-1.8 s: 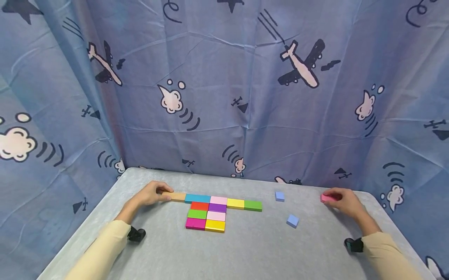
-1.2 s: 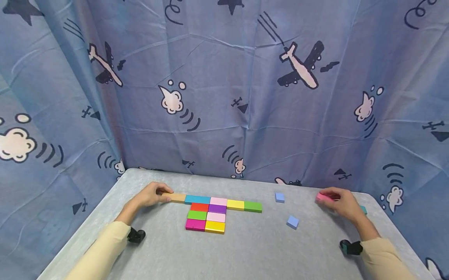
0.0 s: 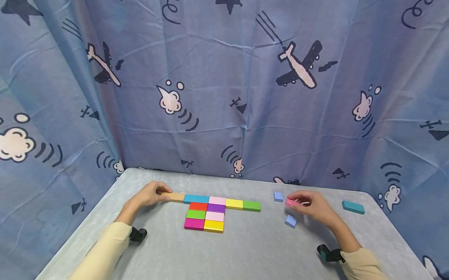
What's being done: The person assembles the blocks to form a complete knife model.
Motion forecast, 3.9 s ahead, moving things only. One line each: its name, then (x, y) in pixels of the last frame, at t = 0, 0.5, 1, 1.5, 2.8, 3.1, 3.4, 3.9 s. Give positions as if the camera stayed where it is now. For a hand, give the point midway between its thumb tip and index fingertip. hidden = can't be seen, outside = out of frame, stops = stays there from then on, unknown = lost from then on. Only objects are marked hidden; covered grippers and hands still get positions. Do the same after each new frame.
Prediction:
pink rectangular block: (294, 204) (276, 207) (253, 209) (237, 209) (233, 211) stops
right hand: (296, 202) (278, 206) (254, 208) (239, 209) (235, 209) (242, 207) stops

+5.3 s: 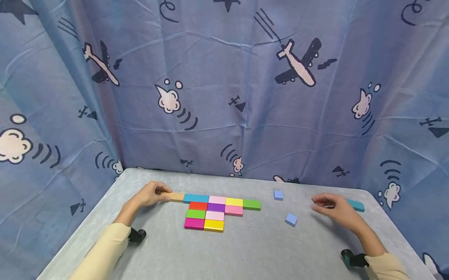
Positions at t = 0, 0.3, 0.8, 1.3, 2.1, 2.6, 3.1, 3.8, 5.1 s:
teal rectangular block: (355, 205) (355, 205) (355, 205) (353, 205) (346, 207) (331, 207) (314, 211) (285, 216) (235, 217)
right hand: (319, 203) (336, 205) (360, 202) (356, 205) (350, 206) (335, 205) (319, 210) (291, 215) (241, 217)

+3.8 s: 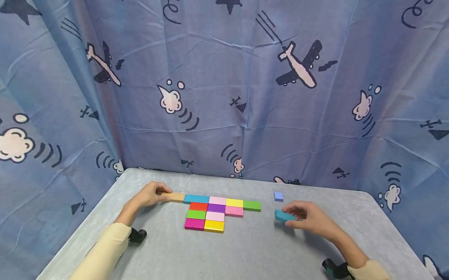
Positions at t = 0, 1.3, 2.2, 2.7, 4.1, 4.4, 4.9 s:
teal rectangular block: (285, 217) (235, 218) stops
right hand: (291, 216) (241, 218) (241, 219) (244, 218) (285, 194) (283, 195) (280, 197)

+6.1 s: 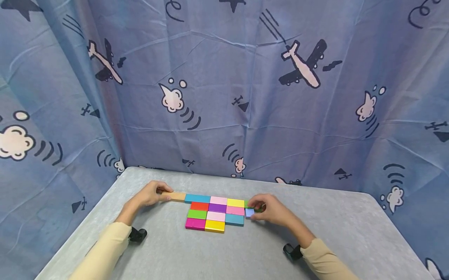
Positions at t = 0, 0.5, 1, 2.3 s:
small light blue square block: (292, 222) (292, 222) (292, 222) (232, 226)
right hand: (256, 212) (257, 212) (294, 216) (237, 225)

